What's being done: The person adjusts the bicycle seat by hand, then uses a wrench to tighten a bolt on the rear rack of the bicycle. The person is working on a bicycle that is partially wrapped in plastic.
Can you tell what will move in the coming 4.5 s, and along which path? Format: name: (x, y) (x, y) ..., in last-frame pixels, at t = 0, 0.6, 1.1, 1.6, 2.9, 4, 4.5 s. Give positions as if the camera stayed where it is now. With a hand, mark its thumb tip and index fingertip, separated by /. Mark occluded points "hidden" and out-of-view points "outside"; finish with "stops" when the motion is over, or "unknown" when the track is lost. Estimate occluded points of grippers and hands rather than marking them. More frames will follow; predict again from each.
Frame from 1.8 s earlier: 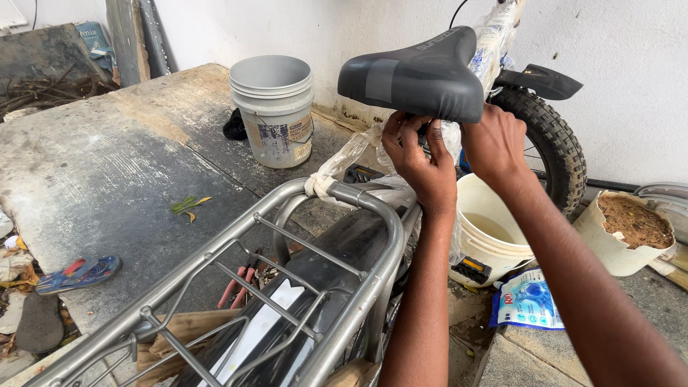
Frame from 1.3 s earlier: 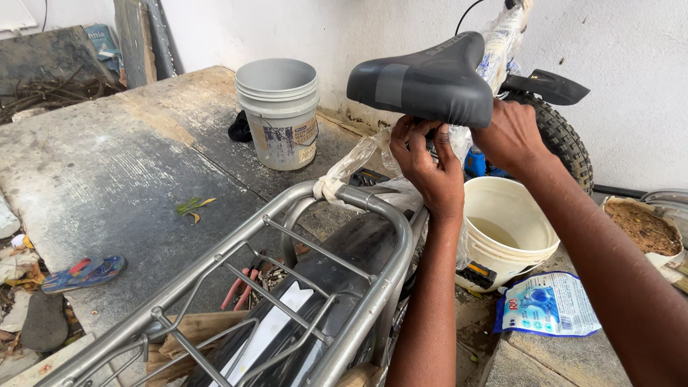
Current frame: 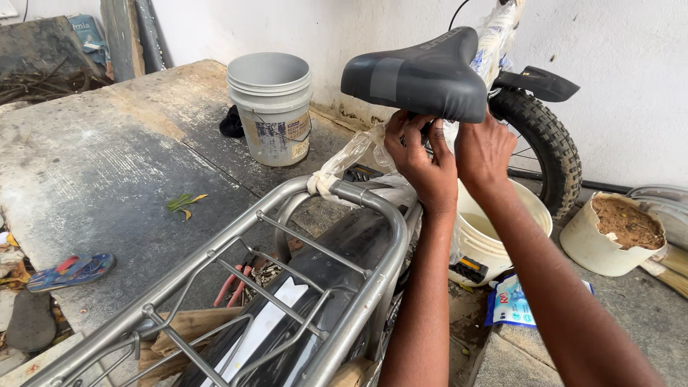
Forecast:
right hand: (467, 125)/(470, 113) (448, 125)/(461, 124) (449, 122)/(470, 122) (473, 122)/(473, 125) (456, 120)/(458, 118) stops

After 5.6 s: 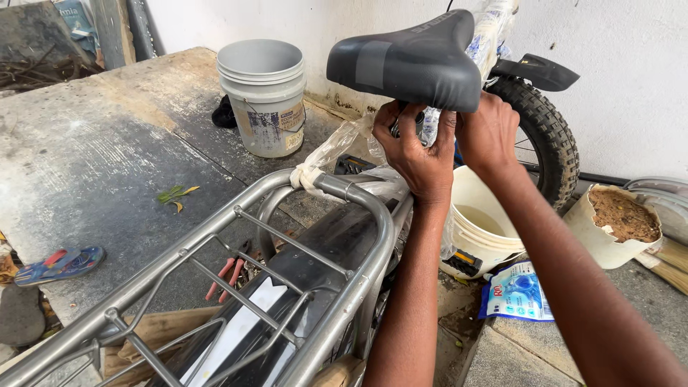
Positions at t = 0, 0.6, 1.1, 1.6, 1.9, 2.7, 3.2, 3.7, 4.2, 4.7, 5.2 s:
left hand: (455, 108)/(424, 100) (458, 111)/(422, 98) (457, 109)/(428, 106) (464, 111)/(428, 94) (461, 109)/(431, 99) (458, 110)/(432, 105) (458, 109)/(429, 108) (458, 108)/(429, 107) (459, 109)/(429, 108) (459, 110)/(430, 106) (436, 116)/(424, 104)
right hand: (458, 108)/(466, 109) (443, 112)/(448, 115) (450, 103)/(459, 110) (452, 103)/(463, 98) (450, 109)/(454, 101) (442, 112)/(451, 112) (439, 108)/(448, 116) (439, 109)/(447, 101) (446, 109)/(451, 112) (442, 107)/(454, 110) (438, 144)/(446, 127)

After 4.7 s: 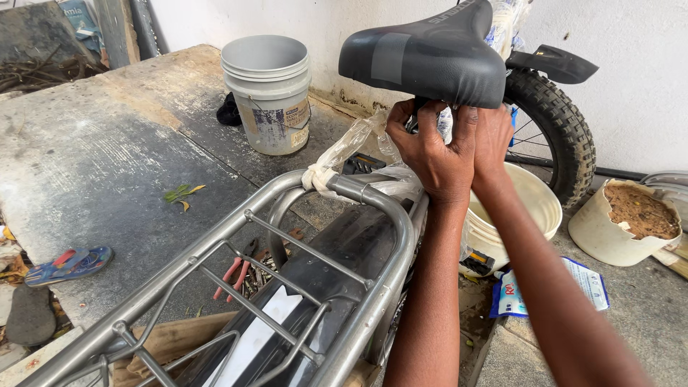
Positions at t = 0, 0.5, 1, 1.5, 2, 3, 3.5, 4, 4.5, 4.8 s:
silver open-end wrench: hidden hidden (505, 140) (466, 123) (475, 124) (475, 116) (464, 109) stops
left hand: (477, 106)/(444, 101) (453, 112)/(439, 100) (412, 116)/(415, 105) (441, 111)/(440, 100) (431, 109)/(429, 99) (439, 110)/(430, 94) (440, 107)/(435, 95) (441, 106)/(437, 94) stops
right hand: (455, 102)/(467, 105) (452, 141)/(460, 123) (495, 147)/(506, 151) (465, 129)/(472, 132) (464, 137)/(482, 124) (454, 122)/(464, 102) (453, 110)/(457, 96) (452, 110)/(450, 107) (457, 110)/(453, 100) (457, 112)/(457, 96)

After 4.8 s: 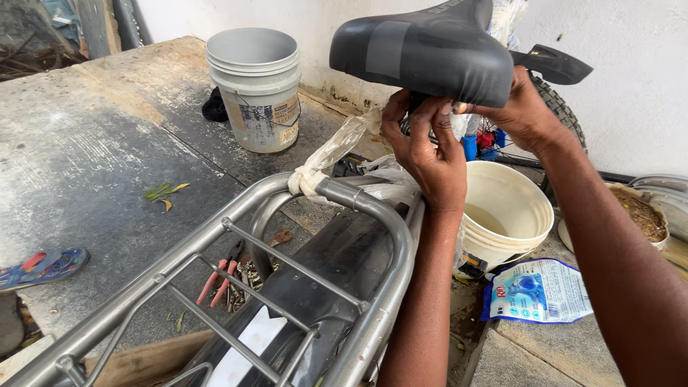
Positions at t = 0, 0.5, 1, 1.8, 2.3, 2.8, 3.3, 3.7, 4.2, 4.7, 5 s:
silver open-end wrench: (462, 106) (465, 107) (467, 107) (491, 114) (500, 111) (506, 92) (507, 103) (507, 102) (509, 101) (506, 103) (503, 103)
left hand: (446, 106)/(444, 95) (446, 104)/(433, 97) (451, 106)/(432, 102) (451, 108)/(439, 104) (451, 111)/(440, 96) (450, 113)/(452, 96) (452, 109)/(438, 97) (452, 110)/(447, 90) (445, 126)/(449, 91) stops
right hand: (458, 111)/(459, 95) (470, 99)/(477, 100) (457, 111)/(457, 92) (462, 116)/(463, 102) (465, 115)/(465, 100) (470, 104)/(467, 91) (466, 105)/(471, 96) (467, 106)/(476, 91) (471, 106)/(487, 88) (470, 108)/(485, 89) (465, 106)/(486, 84)

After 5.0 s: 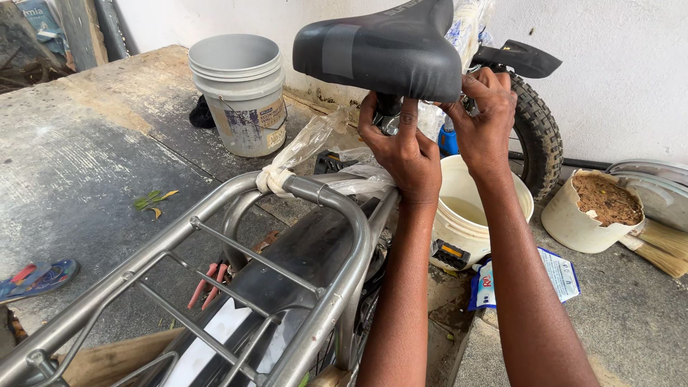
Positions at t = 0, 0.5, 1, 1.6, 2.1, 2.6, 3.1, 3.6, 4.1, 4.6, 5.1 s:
silver open-end wrench: (464, 97) (463, 96) (464, 97) (461, 93) (462, 99) (473, 91) (458, 115) (494, 165) (456, 235) (433, 210) (431, 205)
left hand: (411, 124)/(412, 86) (412, 118)/(410, 84) (419, 110)/(412, 81) (422, 103)/(418, 89) (422, 104)/(419, 94) (423, 114)/(427, 89) (426, 108)/(431, 84) (438, 111)/(438, 84) (450, 115)/(437, 101) (439, 264)/(449, 246) (447, 258)/(451, 238)
right hand: (429, 101)/(448, 80) (432, 102)/(446, 81) (433, 104)/(445, 82) (432, 105)/(433, 89) (441, 106)/(451, 81) (465, 100)/(466, 81) (462, 134)/(465, 106) (496, 183)/(500, 171) (479, 231)/(470, 230) (440, 217)/(445, 218) (442, 214)/(447, 213)

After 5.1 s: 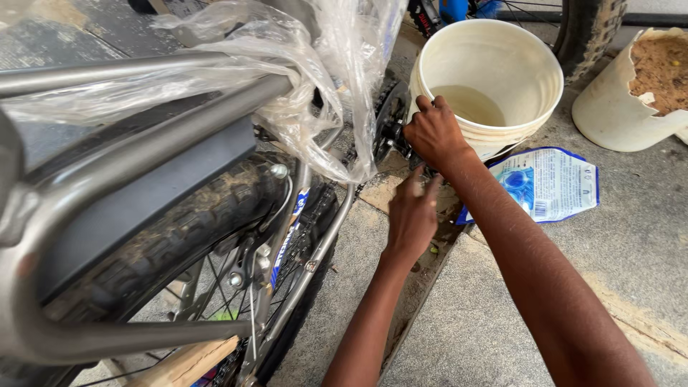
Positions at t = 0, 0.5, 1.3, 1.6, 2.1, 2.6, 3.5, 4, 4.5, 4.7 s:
silver open-end wrench: (409, 131) (407, 132) (437, 110) (437, 111) (427, 124) (418, 137) (422, 127) (423, 131) (419, 139) (416, 133)
left hand: (428, 202)/(435, 176) (456, 190)/(461, 169) (434, 211)/(441, 189) (427, 228)/(440, 199) (409, 263)/(407, 243) (419, 183)/(418, 164) (452, 190)/(451, 171) (450, 198)/(453, 174) (459, 193)/(450, 165) (457, 194)/(450, 169)
right hand: (424, 144)/(430, 142) (424, 133)/(432, 137) (425, 148)/(429, 147) (421, 147)/(426, 143) (430, 133)/(437, 135) (419, 128)/(418, 115) (430, 108)/(424, 94) (436, 113)/(433, 93) (432, 126)/(431, 106) (426, 120)/(425, 100)

